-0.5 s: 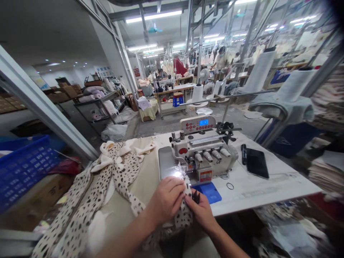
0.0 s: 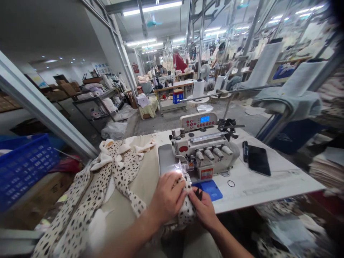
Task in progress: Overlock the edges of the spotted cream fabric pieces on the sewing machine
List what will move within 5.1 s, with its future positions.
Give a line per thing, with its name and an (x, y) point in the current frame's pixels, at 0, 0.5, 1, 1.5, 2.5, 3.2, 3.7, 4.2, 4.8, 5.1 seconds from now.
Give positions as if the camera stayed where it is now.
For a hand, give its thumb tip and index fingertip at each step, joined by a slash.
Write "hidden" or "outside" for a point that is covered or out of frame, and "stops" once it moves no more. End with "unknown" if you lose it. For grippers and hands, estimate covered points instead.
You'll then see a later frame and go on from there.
long spotted cream fabric piece: (185, 211) (186, 204) (179, 173) (178, 172) (174, 170) (183, 180) (183, 182) (183, 182) (182, 176) (186, 186)
left hand: (184, 192)/(187, 184) (187, 196)/(192, 187) (187, 196)/(192, 187) (188, 197)/(192, 188) (187, 198)/(192, 189) (153, 184)/(154, 180) (145, 210)/(146, 199) (183, 254)/(187, 245) (183, 197)/(189, 191) (182, 188)/(186, 182)
right hand: (189, 192)/(186, 196) (190, 190)/(185, 194) (190, 190)/(185, 194) (191, 189)/(186, 194) (190, 191)/(185, 193) (186, 193)/(185, 196) (183, 198)/(183, 199) (184, 197)/(184, 200) stops

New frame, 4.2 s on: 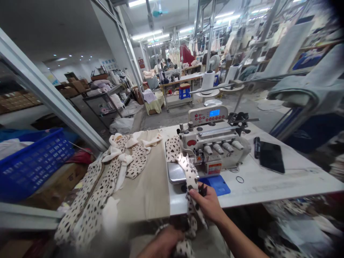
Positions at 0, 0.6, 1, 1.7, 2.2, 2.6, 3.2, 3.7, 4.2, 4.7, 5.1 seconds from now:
long spotted cream fabric piece: (190, 176) (189, 169) (193, 179) (193, 182) (192, 182) (191, 179) (190, 177) (180, 160) (180, 161) (177, 159) (187, 191)
left hand: (189, 243)/(192, 235) (190, 189)/(197, 184) (189, 181)/(193, 175) (189, 180)/(190, 170) (187, 183)/(191, 175) (185, 177)/(185, 165) (186, 180)/(188, 173) (187, 182)/(192, 177) (189, 181)/(192, 179) (189, 180)/(194, 179) (189, 176)/(192, 171)
right hand: (191, 190)/(190, 193) (191, 188)/(188, 190) (191, 188)/(188, 188) (192, 188)/(189, 186) (190, 187)/(188, 187) (189, 187)/(187, 188) (189, 187)/(186, 186) (189, 186)/(188, 188) (191, 187)/(190, 186) (190, 187)/(188, 188) (194, 184)/(191, 186)

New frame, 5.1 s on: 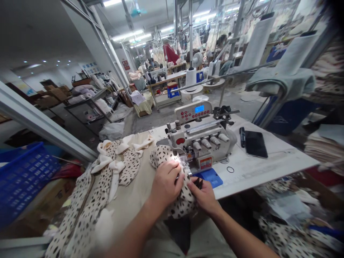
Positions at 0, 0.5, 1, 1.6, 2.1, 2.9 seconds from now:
long spotted cream fabric piece: (182, 190) (179, 166) (174, 163) (171, 161) (175, 162) (176, 162)
left hand: (182, 175)/(184, 169) (189, 186)/(192, 179) stops

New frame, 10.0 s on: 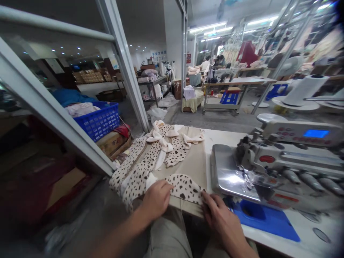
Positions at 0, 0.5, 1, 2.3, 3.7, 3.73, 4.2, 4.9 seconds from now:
black thread snips: (206, 206) (214, 213) (202, 209) (233, 200) (273, 214) (274, 214) (276, 211) (264, 202)
small rounded spotted fabric piece: (185, 188) (191, 193) (190, 192) (218, 206) (246, 218) (246, 218) (249, 219) (254, 218)
long spotted cream fabric strip: (144, 168) (144, 169) (157, 152) (177, 169) (209, 165) (209, 165) (213, 167) (212, 169)
left hand: (168, 192)/(175, 190) (139, 192)/(135, 193) (156, 151)/(150, 141) (216, 189)/(211, 189) (249, 193)/(258, 202) (248, 193)/(258, 202) (253, 198)/(257, 198) (253, 199)/(258, 196)
right hand: (211, 207)/(204, 195) (213, 213)/(211, 202) (208, 210)/(199, 199) (217, 192)/(214, 195) (259, 198)/(250, 199) (259, 197)/(252, 199) (259, 193)/(258, 202) (273, 198)/(273, 209)

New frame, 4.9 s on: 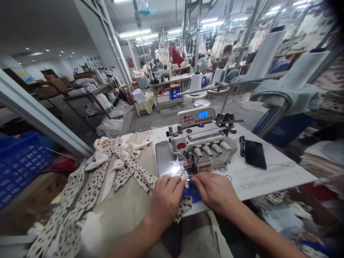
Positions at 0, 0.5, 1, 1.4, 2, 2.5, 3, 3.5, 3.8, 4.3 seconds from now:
black thread snips: (191, 183) (189, 181) (188, 177) (194, 182) (194, 183) (193, 184) (201, 194) (200, 194) (200, 193) (205, 194)
small rounded spotted fabric piece: (184, 204) (184, 205) (185, 202) (186, 201) (186, 200) (175, 199) (187, 186) (183, 198) (190, 189) (190, 199)
long spotted cream fabric strip: (144, 179) (144, 178) (145, 178) (146, 180) (144, 176) (137, 173) (145, 184) (136, 175) (143, 188) (144, 186)
left hand: (182, 188)/(185, 182) (181, 187)/(185, 182) (181, 189)/(185, 176) (181, 191)/(184, 177) (183, 191)/(180, 176) (165, 174)/(167, 165) (184, 190)/(188, 190) (157, 179)/(164, 173) (190, 198)/(194, 200) (184, 201)/(193, 200)
right hand: (194, 177)/(198, 185) (192, 175)/(198, 183) (191, 172)/(195, 180) (197, 177)/(197, 184) (199, 187)/(194, 184) (199, 187)/(195, 184) (194, 194)/(195, 191) (194, 192)/(194, 191) (197, 194)/(194, 189) (198, 193)/(200, 183)

